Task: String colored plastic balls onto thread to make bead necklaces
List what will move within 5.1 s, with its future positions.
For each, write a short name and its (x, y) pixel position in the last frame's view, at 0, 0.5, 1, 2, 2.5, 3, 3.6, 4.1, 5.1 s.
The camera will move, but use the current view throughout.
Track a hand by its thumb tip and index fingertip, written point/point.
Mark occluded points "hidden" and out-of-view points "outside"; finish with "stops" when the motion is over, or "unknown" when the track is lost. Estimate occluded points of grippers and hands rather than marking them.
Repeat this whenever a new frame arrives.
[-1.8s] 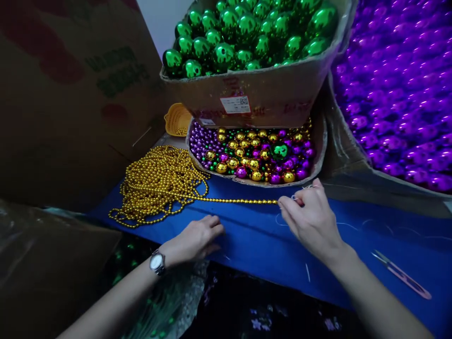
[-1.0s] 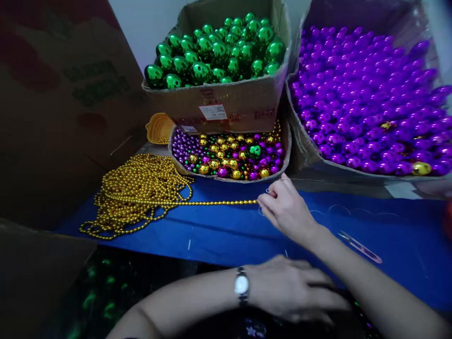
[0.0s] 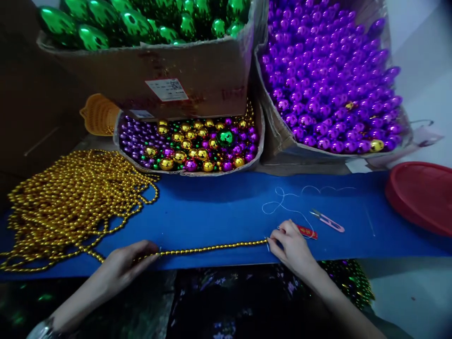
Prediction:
long gold bead strand: (78, 207) (74, 203) (70, 205) (57, 191) (78, 189) (97, 187) (46, 200) (62, 196) (53, 206)
short gold bead string: hidden hidden hidden (260, 192) (318, 177) stops
pink thread snips: (328, 221) (328, 221) (328, 221) (328, 221) (325, 216) (302, 200) (205, 205) (259, 199) (241, 235)
left hand: (158, 258)/(161, 256) (154, 252)/(156, 253) (155, 254)/(160, 257) (155, 202)/(147, 210) unknown
right hand: (271, 238)/(273, 243) (270, 243)/(273, 246) (270, 245)/(272, 247) (219, 201)/(219, 200) (323, 203)/(322, 199) (303, 201)/(293, 198) (208, 207)/(203, 201) (253, 204)/(252, 197) (251, 231)/(242, 231)

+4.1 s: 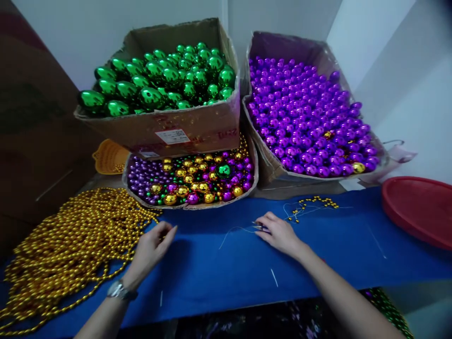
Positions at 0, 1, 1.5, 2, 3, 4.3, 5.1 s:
long gold bead strand: (81, 243) (194, 221) stops
short gold bead string: (314, 202) (314, 202) (320, 205) (320, 200) (334, 200) (325, 199) (325, 199)
pink thread snips: (261, 227) (247, 269) hidden hidden (365, 260) hidden (361, 267)
long beading needle: hidden hidden hidden hidden (353, 244) (313, 243) (309, 249)
left hand: (180, 231)/(175, 237) (204, 238)/(207, 236) (311, 263)/(305, 271) (357, 297)/(355, 301) (355, 241)/(354, 247) (317, 233)/(313, 235) (314, 238)/(312, 240)
right hand: (256, 233)/(254, 225) (257, 264)/(248, 265) (380, 332)/(383, 338) unknown

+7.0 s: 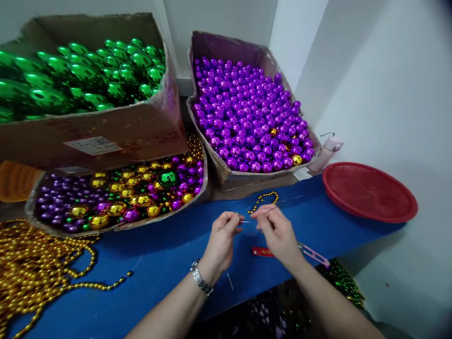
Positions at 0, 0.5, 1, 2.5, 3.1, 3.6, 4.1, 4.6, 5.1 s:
short gold bead string: (267, 197) (272, 183) (268, 213) stops
long beading needle: (272, 229) (327, 91) hidden (208, 225) (205, 227) (199, 224) (201, 226) (202, 220) (204, 217)
small green bead: hidden hidden hidden hidden hidden (170, 202) (176, 208) (212, 230) (215, 228)
medium gold ball: hidden hidden hidden hidden hidden hidden hidden (183, 200) (172, 196)
left hand: (237, 215)/(238, 222) (235, 220)/(236, 225) (188, 206)/(192, 205) (158, 194)/(169, 191) (169, 199)/(172, 201) (168, 201)/(173, 196) (174, 208)/(179, 202) (181, 191)/(183, 187) (169, 188)/(183, 184)
right hand: (260, 216)/(253, 219) (337, 96)/(309, 108) unknown

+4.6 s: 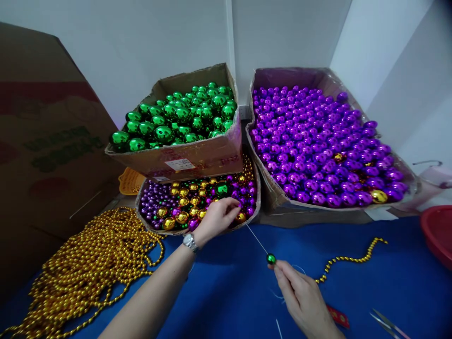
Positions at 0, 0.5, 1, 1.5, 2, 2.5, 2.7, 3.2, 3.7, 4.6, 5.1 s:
long beading needle: (260, 244) (261, 241) (257, 245) (258, 254) (248, 247) (244, 244) (243, 245) (233, 245) (229, 245) (246, 261) (251, 242)
small green bead: (271, 259) (273, 257) (269, 260) (265, 262) (265, 266) (264, 266) (262, 268) (251, 266) (248, 267) hidden hidden
medium gold ball: (241, 218) (236, 214) (238, 223) (248, 244) (254, 254) (254, 255) (251, 254) (239, 255) (236, 254) (251, 264) (260, 268)
small purple bead: hidden hidden hidden hidden hidden hidden hidden hidden (212, 228) (244, 260) hidden
left hand: (240, 209)/(241, 204) (234, 206)/(244, 203) (239, 219)/(244, 212) (255, 248)/(252, 235) (251, 251)/(252, 237) (163, 203)/(167, 201) (166, 203)/(167, 200) (183, 202)/(185, 196) (210, 228)/(212, 221) (237, 251)/(237, 254) (231, 200)/(227, 185)
right hand: (279, 270)/(274, 281) (281, 269)/(275, 278) (277, 272)/(269, 276) (274, 273)/(265, 271) (272, 277)/(267, 284) (272, 280)/(263, 280) (269, 278)/(262, 283) (259, 278)/(252, 282) (257, 278)/(250, 283) (264, 273)/(258, 262) (263, 259)/(253, 255)

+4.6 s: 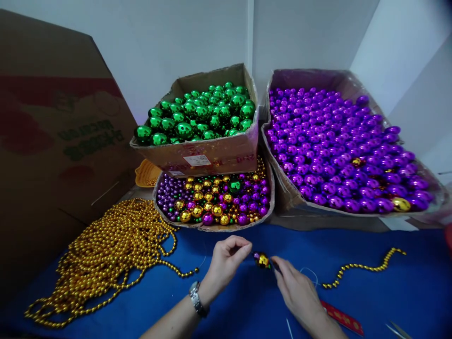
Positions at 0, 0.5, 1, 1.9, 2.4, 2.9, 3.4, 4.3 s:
long beading needle: (260, 257) (265, 239) (263, 239) (257, 245) (257, 249) (261, 255) (252, 249) (256, 238)
medium gold ball: (263, 261) (274, 264) (277, 269) (276, 275) (273, 276) (271, 277) (267, 278) (270, 274)
small purple bead: (256, 256) hidden hidden hidden hidden (275, 282) (269, 285) (274, 277)
large green ball: (234, 186) (236, 186) (235, 213) (229, 222) (238, 231) (246, 240) (256, 255) (268, 254)
left hand: (252, 245)/(252, 249) (247, 196)/(242, 182) (235, 209)/(237, 196) (228, 219)/(232, 208) (241, 236)/(240, 216) (251, 249)/(246, 226) (259, 267)/(255, 236) (238, 219)/(241, 220)
right hand: (277, 270)/(270, 259) (277, 256)/(266, 252) (281, 265)/(270, 256) (281, 273)/(270, 264) (278, 270)/(267, 262) (277, 271)/(266, 267) (274, 273)/(264, 265) (283, 270)/(279, 281)

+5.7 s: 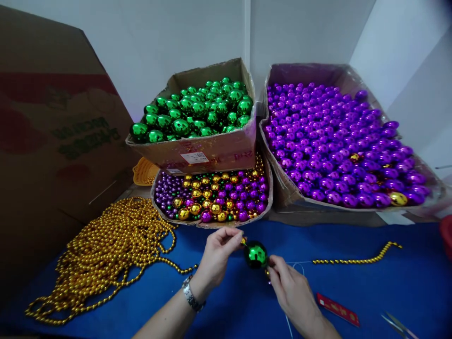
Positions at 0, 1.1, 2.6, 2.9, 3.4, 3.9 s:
long beading needle: (247, 246) (342, 249) (259, 241) (259, 244) (257, 248) (256, 250)
small purple bead: (270, 282) hidden (278, 252) stops
large green ball: (256, 255) (273, 256) (273, 263) stops
medium magenta ball: hidden hidden (235, 215) (244, 227) (239, 234) (238, 237)
left hand: (244, 236)/(242, 235) (276, 266)/(279, 247) (240, 221)/(237, 204) (245, 228)/(243, 213) (241, 235)/(236, 219) (242, 240)/(235, 222)
right hand: (274, 270)/(266, 262) (344, 258)/(331, 250) (281, 269)/(269, 261) (280, 268)/(268, 260) (278, 271)/(267, 263) (277, 270)/(266, 264)

